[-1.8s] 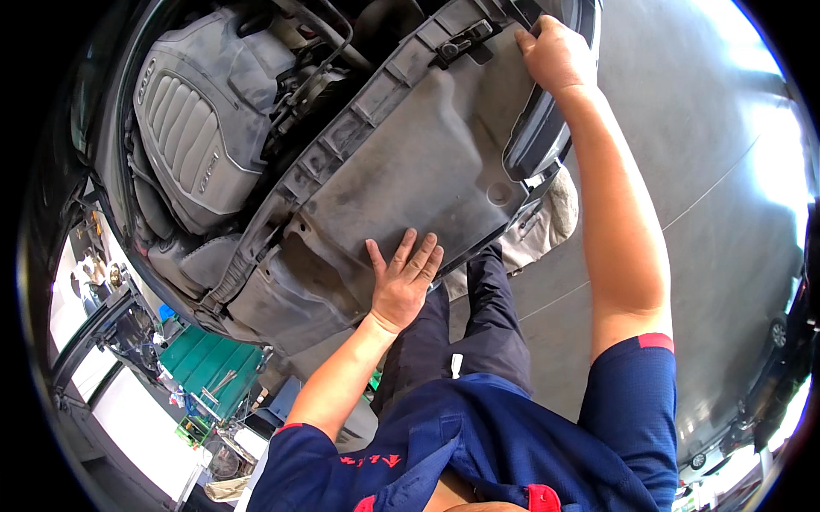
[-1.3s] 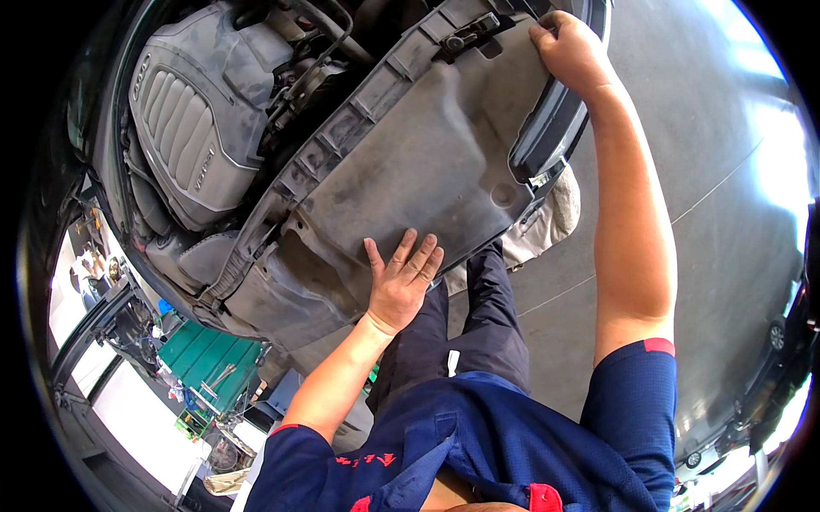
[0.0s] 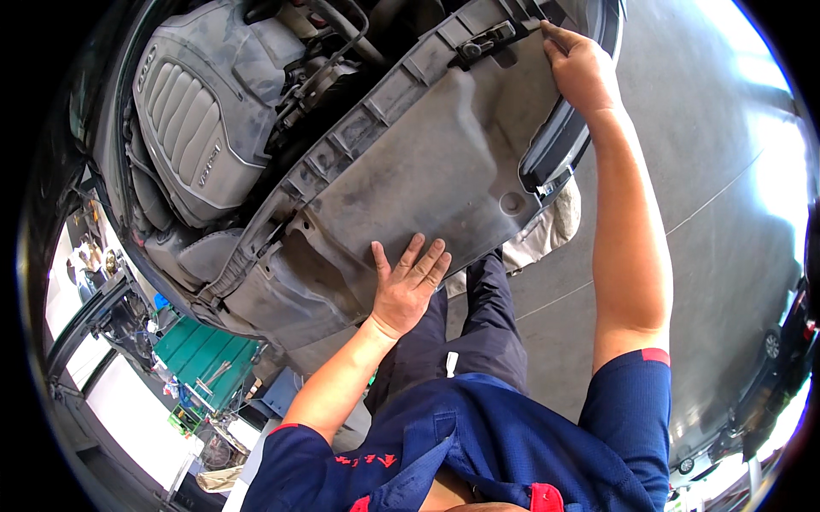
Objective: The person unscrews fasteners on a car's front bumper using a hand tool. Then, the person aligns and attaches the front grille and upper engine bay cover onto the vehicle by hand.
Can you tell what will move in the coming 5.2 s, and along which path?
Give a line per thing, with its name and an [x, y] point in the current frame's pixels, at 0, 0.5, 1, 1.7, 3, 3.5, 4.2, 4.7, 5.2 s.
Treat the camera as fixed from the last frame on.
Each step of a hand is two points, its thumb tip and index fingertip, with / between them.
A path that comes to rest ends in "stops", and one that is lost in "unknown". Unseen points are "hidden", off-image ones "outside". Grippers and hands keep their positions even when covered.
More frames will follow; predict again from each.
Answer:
gray plastic engine bay cover panel: [369, 228] [367, 228] [370, 238] [342, 256] [263, 314] [257, 330] [265, 302] [268, 305] [292, 291]
left hand: [428, 275]/[450, 252] [429, 268]/[449, 247] [428, 264]/[446, 245] [448, 261]/[460, 236] [247, 325]/[250, 322] [244, 325]/[238, 322] [242, 322]/[234, 324] [240, 325]/[232, 331] [247, 326]/[243, 332]
right hand: [545, 40]/[542, 22] [538, 25]/[536, 16] [542, 34]/[537, 22] [509, 234]/[503, 232] [274, 329]/[272, 319] [242, 311]/[230, 299] [244, 314]/[240, 309] [268, 297]/[253, 282] [297, 255]/[285, 235]

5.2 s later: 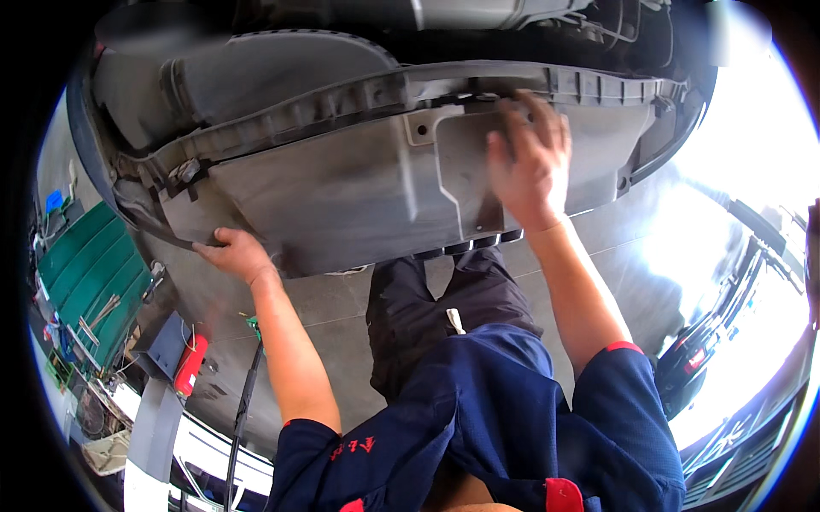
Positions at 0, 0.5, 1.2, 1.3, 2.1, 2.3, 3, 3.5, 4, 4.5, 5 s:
gray plastic engine bay cover panel: [442, 179] [461, 173] [445, 183] [443, 182] [418, 173] [398, 179] [354, 196] [336, 190] [365, 191] [401, 189] [421, 207]
left hand: [216, 232]/[196, 243] [213, 235]/[197, 245] [217, 231]/[199, 247] [217, 234]/[200, 249] [228, 228]/[207, 246] [230, 225]/[208, 244] [241, 221]/[216, 237] [259, 203]/[220, 220] [234, 227]/[212, 229] [232, 226]/[215, 222] [219, 212]/[231, 206]
right hand: [499, 138]/[506, 109] [553, 141]/[585, 109] [527, 129]/[587, 105] [524, 138]/[566, 105] [386, 189]/[379, 133] [357, 189]/[345, 135] [235, 202]/[215, 173] [199, 225]/[188, 200] [279, 235]/[260, 214] [364, 284]/[364, 281] [358, 245]/[350, 255]

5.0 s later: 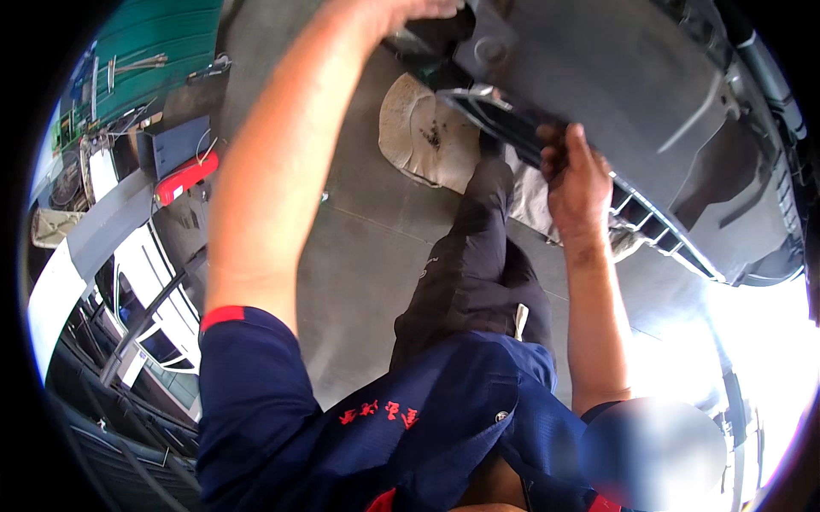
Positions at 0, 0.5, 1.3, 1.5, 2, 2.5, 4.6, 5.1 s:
gray plastic engine bay cover panel: [666, 147] [640, 142] [651, 110] [659, 117] [652, 110] [640, 97] [667, 98] [654, 85]
left hand: outside [446, 48]/[461, 25] [453, 57]/[475, 62] [456, 63]/[478, 64] [458, 67]/[478, 47] [454, 50]/[477, 45] [496, 69]/[529, 70] [494, 80]/[529, 73]
right hand: [577, 126]/[549, 130] [579, 125]/[553, 125] [595, 130]/[592, 113] [596, 133]/[590, 126] [576, 125]/[580, 141] [508, 97]/[494, 78] [594, 139]/[583, 119] [598, 134]/[591, 116]

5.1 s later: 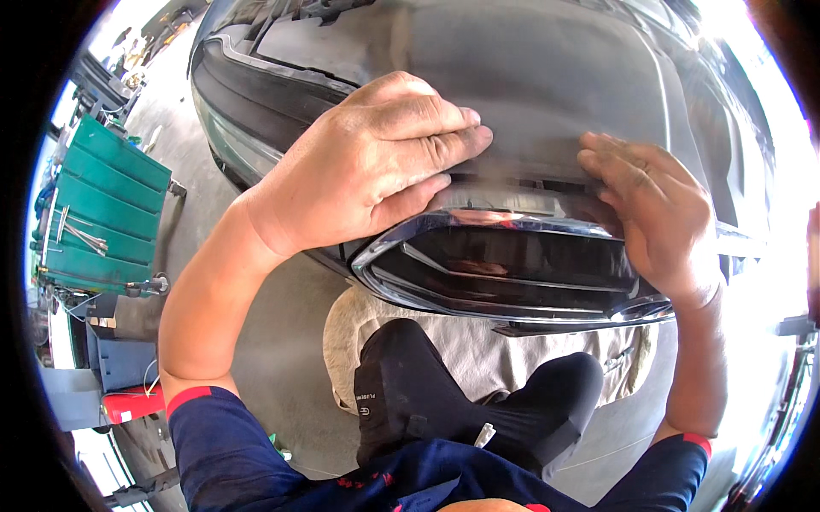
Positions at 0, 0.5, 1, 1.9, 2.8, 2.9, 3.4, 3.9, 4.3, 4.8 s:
gray plastic engine bay cover panel: [615, 90] [614, 82] [614, 82] [604, 96] [610, 102] [574, 134] [606, 174] [593, 143] [585, 129] [581, 131]
left hand: [436, 181]/[484, 137] [424, 181]/[488, 133] [431, 185]/[488, 131] [425, 173]/[483, 123] [448, 184]/[500, 127] [438, 184]/[492, 130] [420, 156]/[477, 123] [407, 164]/[477, 119] [419, 163]/[485, 119] [416, 167]/[484, 123]
right hand: [614, 186]/[596, 154] [604, 187]/[592, 148] [609, 195]/[592, 151] [628, 187]/[599, 152] [637, 177]/[595, 151] [635, 172]/[588, 147] [684, 205]/[663, 179] [636, 196]/[612, 165] [613, 186]/[589, 161] [619, 184]/[591, 158]

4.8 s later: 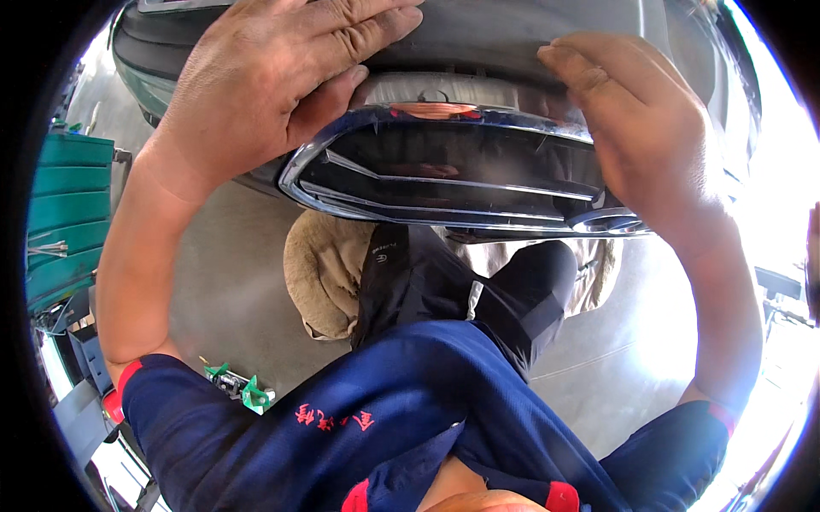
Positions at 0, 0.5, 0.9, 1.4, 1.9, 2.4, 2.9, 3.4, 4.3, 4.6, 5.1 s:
gray plastic engine bay cover panel: [538, 23] [516, 36] [525, 44] [546, 23] [683, 74] [656, 105] [583, 31] [635, 38] [697, 86] stops
left hand: [340, 70]/[418, 14] [339, 71]/[417, 11] [335, 85]/[417, 8] [323, 41]/[388, 2] unknown
right hand: [585, 86]/[551, 54] [593, 93]/[554, 56] [609, 114]/[563, 71] [640, 140]/[555, 67] [629, 130]/[581, 82] [658, 162]/[661, 109] [715, 186]/[724, 161] [714, 164]/[714, 147] [718, 162]/[729, 153] [719, 165]/[731, 154] [713, 164]/[712, 151]

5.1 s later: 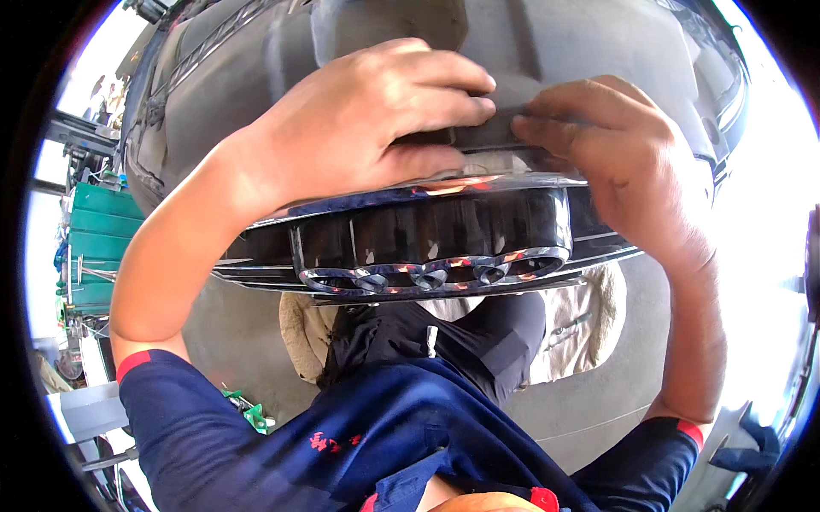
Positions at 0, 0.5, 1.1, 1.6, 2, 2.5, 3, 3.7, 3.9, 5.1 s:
gray plastic engine bay cover panel: [410, 58] [404, 64] [462, 51] [481, 47] [479, 46] [450, 44] [449, 53] [444, 48] [437, 51] [445, 34]
left hand: [434, 151]/[474, 107] [484, 125]/[545, 82] [574, 145]/[631, 111] [642, 179]/[689, 126] [619, 167]/[673, 110] [658, 145]/[675, 85] [682, 143]/[680, 125] [699, 151]/[679, 138] [700, 153]/[672, 138] [688, 150]/[671, 141]
right hand: [575, 150]/[541, 128] [680, 147]/[662, 109] [695, 173]/[675, 136] [727, 164]/[720, 137] [713, 163]/[710, 152] [709, 160]/[702, 137] [715, 151]/[703, 130] [710, 153]/[705, 129] [711, 151]/[705, 131] [715, 156]/[709, 152]

